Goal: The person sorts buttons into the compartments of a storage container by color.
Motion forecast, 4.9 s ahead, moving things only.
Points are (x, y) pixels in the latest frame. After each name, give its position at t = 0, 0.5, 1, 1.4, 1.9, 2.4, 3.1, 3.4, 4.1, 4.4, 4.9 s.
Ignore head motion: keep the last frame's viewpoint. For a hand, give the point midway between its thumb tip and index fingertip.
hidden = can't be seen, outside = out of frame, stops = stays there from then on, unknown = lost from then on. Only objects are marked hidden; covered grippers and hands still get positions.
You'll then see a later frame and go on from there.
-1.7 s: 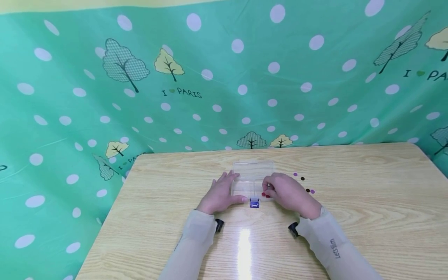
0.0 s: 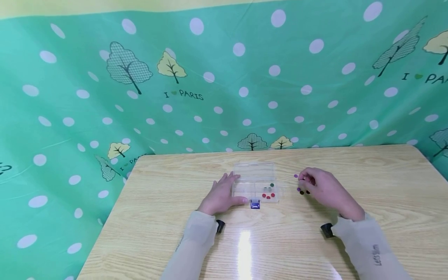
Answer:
right hand: (299, 183) (308, 186) (311, 192) (310, 194) (310, 195) (311, 195) (313, 195) (313, 195) (307, 189) (299, 186) (286, 184)

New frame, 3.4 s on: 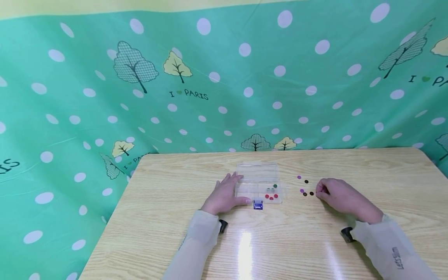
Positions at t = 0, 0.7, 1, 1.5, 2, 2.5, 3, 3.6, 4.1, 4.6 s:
right hand: (317, 196) (310, 190) (302, 188) (289, 185) (275, 185) (263, 185) (255, 186) (252, 186) (252, 185) (258, 185)

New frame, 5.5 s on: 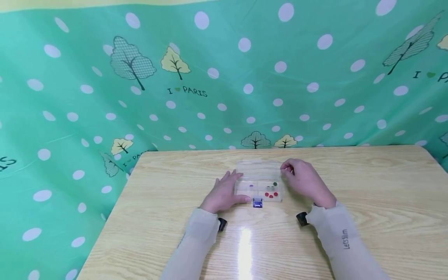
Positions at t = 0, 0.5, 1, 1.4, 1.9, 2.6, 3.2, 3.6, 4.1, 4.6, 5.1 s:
right hand: (282, 171) (289, 170) (295, 171) (296, 174) (297, 176) (298, 178) (299, 177) (299, 176) (298, 173) (296, 172) (284, 172)

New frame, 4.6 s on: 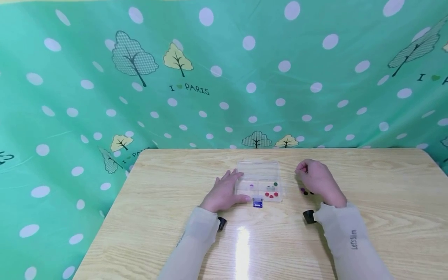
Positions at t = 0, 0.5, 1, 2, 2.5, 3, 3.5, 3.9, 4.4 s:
right hand: (297, 172) (286, 173) (278, 175) (258, 180) (250, 182) (246, 183) (245, 184) (246, 185) (253, 180)

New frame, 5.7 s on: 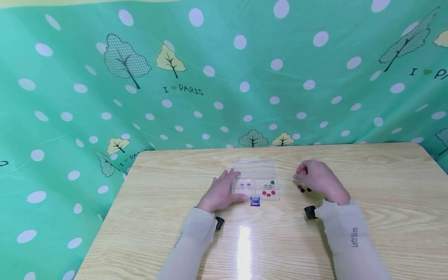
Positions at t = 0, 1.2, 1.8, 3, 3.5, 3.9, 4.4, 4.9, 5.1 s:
right hand: (294, 179) (298, 190) (299, 192) (299, 190) (301, 191) (299, 191) (299, 187) (298, 182) (296, 180)

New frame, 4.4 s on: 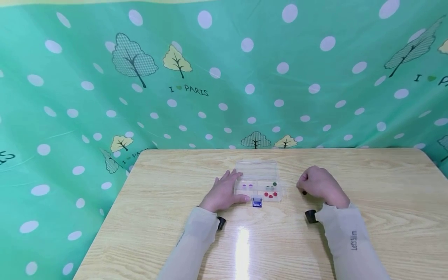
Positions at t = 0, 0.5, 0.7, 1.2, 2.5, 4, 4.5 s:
right hand: (302, 189) (300, 184) (298, 182) (291, 181) (263, 183) (246, 183) (253, 180)

